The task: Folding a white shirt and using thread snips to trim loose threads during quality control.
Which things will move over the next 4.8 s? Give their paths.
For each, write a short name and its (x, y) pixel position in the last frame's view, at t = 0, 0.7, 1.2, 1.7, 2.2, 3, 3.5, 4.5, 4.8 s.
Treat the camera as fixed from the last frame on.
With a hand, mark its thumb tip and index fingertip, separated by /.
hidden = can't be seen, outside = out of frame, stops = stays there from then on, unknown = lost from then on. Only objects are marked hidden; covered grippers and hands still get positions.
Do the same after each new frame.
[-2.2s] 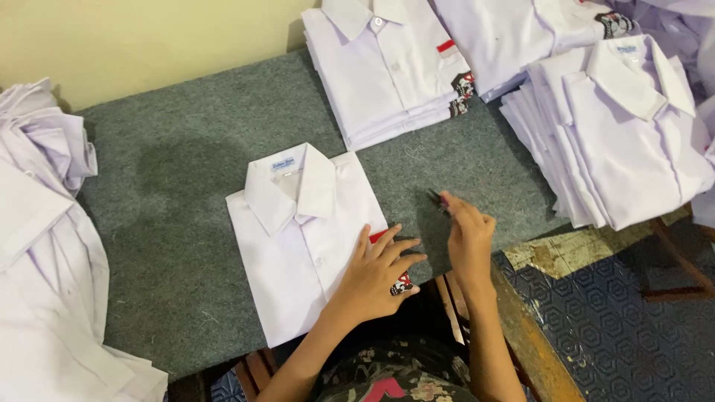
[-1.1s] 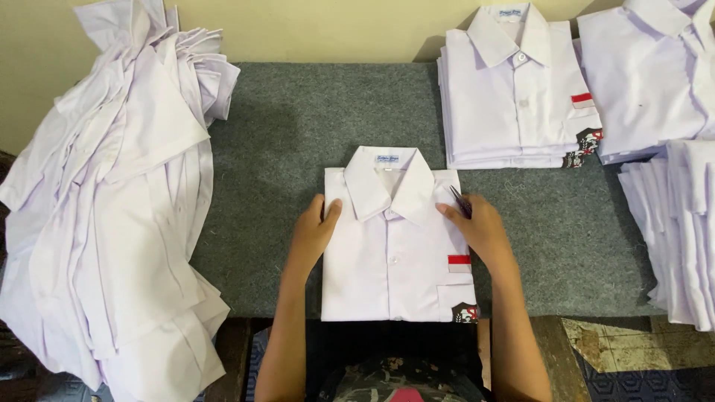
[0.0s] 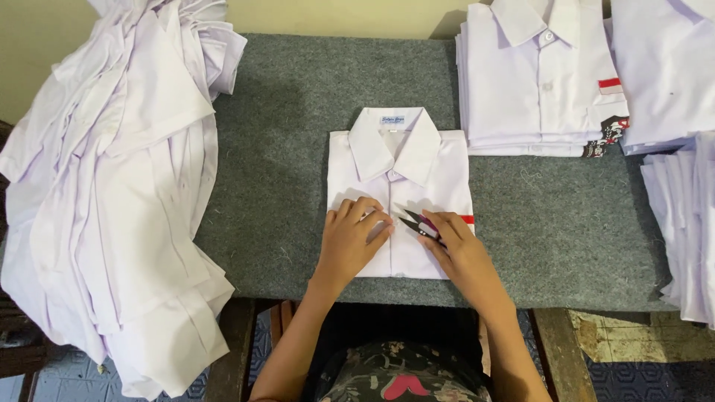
black and pink thread snips: (422, 226) (425, 228) (423, 231) (422, 231) (424, 232) (440, 217) (456, 214) (435, 221) (433, 222)
left hand: (390, 229)/(386, 226) (394, 223)/(385, 228) (396, 222)/(385, 225) (396, 223)/(384, 227) (396, 222)/(383, 224) (377, 218)/(371, 219) (386, 225)/(382, 226) (386, 226)/(386, 227) (388, 220)/(380, 222)
right hand: (423, 241)/(421, 211) (428, 238)/(421, 223) (427, 239)/(417, 225) (426, 238)/(416, 227) (426, 239)/(417, 228) (449, 230)/(444, 215) (460, 227)/(463, 207) (440, 233)/(440, 211) (439, 232)/(438, 212)

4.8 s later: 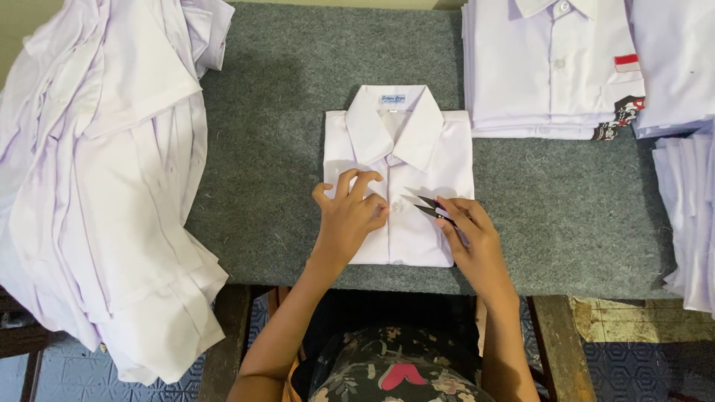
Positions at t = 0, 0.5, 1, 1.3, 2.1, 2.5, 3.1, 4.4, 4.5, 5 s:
black and pink thread snips: (433, 209) (422, 213) (419, 213) (424, 215) (420, 214) (447, 215) (530, 213) (513, 214) (512, 213) (420, 219)
left hand: (386, 206)/(378, 208) (386, 205)/(379, 209) (386, 208)/(380, 210) (385, 207)/(380, 209) (385, 209)/(381, 211) (373, 224)/(371, 224) (375, 236)/(387, 211) (370, 208)/(367, 208) (378, 217)/(376, 208) (378, 207)/(375, 216)
right hand: (439, 220)/(439, 198) (422, 223)/(418, 208) (423, 219)/(414, 211) (429, 222)/(420, 215) (426, 220)/(413, 214) (454, 221)/(442, 212) (526, 216)/(532, 200) (509, 216)/(514, 198) (504, 216)/(511, 199) (426, 232)/(417, 221)

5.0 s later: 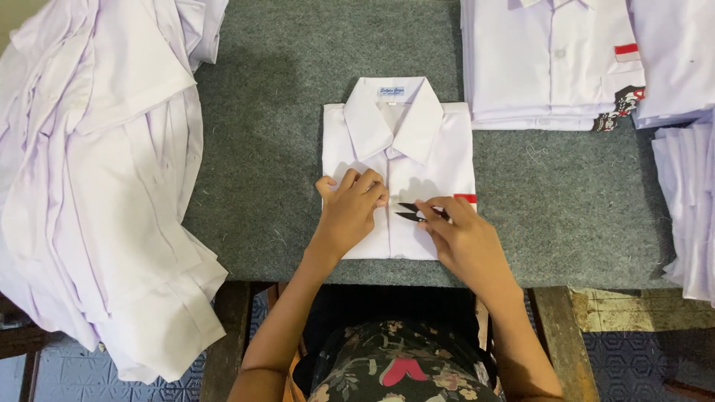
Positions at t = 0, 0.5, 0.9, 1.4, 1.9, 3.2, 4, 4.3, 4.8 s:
black and pink thread snips: (421, 212) (407, 206) (405, 203) (402, 203) (484, 178) (546, 198) (528, 198) (527, 211) (481, 254)
left hand: (378, 201)/(376, 209) (371, 199)/(375, 207) (373, 199)/(379, 203) (368, 202)/(379, 200) (301, 188)/(311, 188) (343, 220)/(334, 180) (381, 271)/(389, 260) (387, 266)/(391, 258) (391, 260)/(393, 258)
right hand: (428, 225)/(419, 214) (419, 214)/(408, 213) (415, 206)/(408, 210) (417, 200)/(405, 207) (483, 189)/(482, 184) (539, 202)/(551, 185) (522, 201)/(531, 183) (514, 206)/(524, 190) (468, 263)/(467, 239)

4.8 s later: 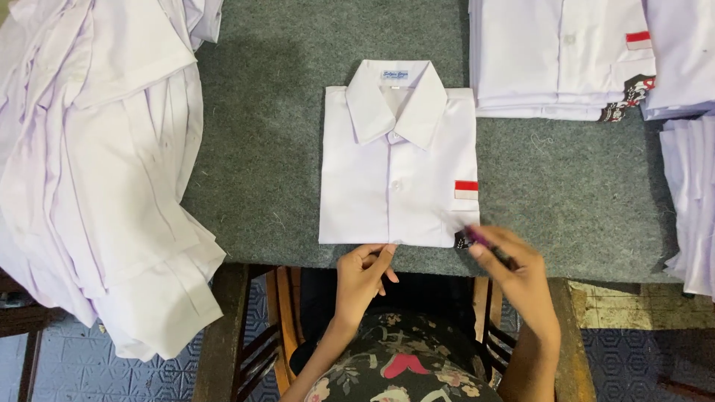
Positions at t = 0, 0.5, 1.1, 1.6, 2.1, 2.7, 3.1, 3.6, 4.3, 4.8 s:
black and pink thread snips: (483, 242) (437, 260) (435, 253) (435, 253) (435, 252) (557, 222) (571, 205) (582, 212) stops
left hand: (391, 248)/(393, 246) (395, 251)/(400, 248) (393, 251)/(400, 248) (394, 250)/(399, 248) (394, 250)/(399, 249) (283, 224)/(303, 234) (242, 182)/(215, 162) (391, 201)/(394, 175) (360, 196)/(336, 168) (418, 211)/(417, 174)
right hand: (470, 252)/(469, 229) (427, 265)/(428, 250) (424, 262)/(423, 236) (424, 260)/(421, 234) (423, 260)/(421, 236) (540, 218)/(546, 204) (566, 205)/(579, 192) (393, 211)/(390, 186) (429, 233)/(443, 192) (419, 207)/(409, 167)

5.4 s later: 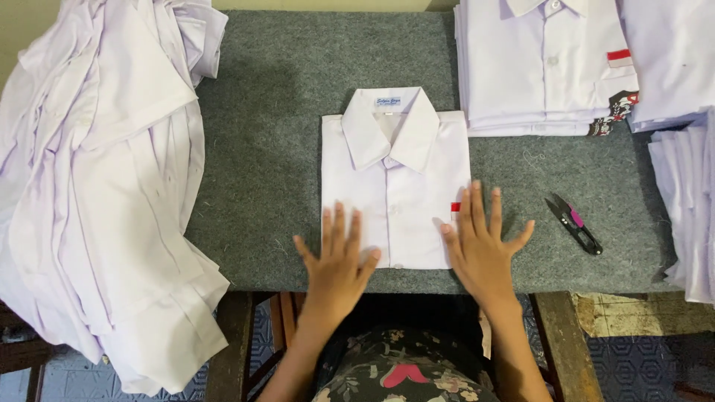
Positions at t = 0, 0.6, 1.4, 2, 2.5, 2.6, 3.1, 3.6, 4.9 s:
left hand: (379, 250)/(355, 211) (394, 136)/(370, 103) (369, 166)/(340, 131) (348, 236)/(326, 200) (391, 237)/(388, 201) (392, 244)/(387, 206) (398, 273)/(387, 214) (362, 239)/(328, 191) (327, 261)/(322, 250)
right hand: (443, 224)/(464, 192) (392, 145)/(402, 114) (415, 152)/(438, 121) (440, 217)/(466, 184) (396, 247)/(408, 204) (395, 252)/(409, 206) (396, 264)/(410, 207) (406, 256)/(417, 211) (470, 262)/(473, 257)

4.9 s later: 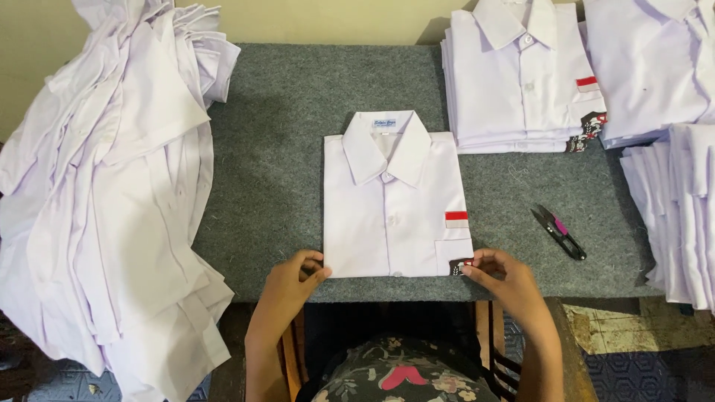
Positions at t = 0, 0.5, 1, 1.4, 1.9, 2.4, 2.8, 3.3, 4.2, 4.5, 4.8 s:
folded white shirt with flag patch: (394, 200) (394, 200) (394, 200) (394, 200) (394, 200) (394, 200) (394, 200) (394, 202) (409, 169) (469, 107) (525, 58)
left hand: (330, 269)/(325, 260) (329, 270)/(324, 263) (369, 248)/(365, 217) (391, 236)/(391, 205) (376, 228)/(377, 195) (378, 235)/(376, 205) (335, 235)/(350, 210) (334, 190)/(327, 203) (347, 149)/(340, 139) (396, 89)/(387, 80) (461, 29)/(452, 25)
right hand: (465, 269)/(468, 265) (468, 265)/(471, 258) (426, 251)/(418, 226) (392, 247)/(397, 215) (419, 225)/(413, 210) (385, 263)/(390, 211) (410, 240)/(408, 196) (446, 193)/(460, 191) (464, 150)/(467, 147) (534, 92)/(539, 83) (603, 33)/(606, 29)

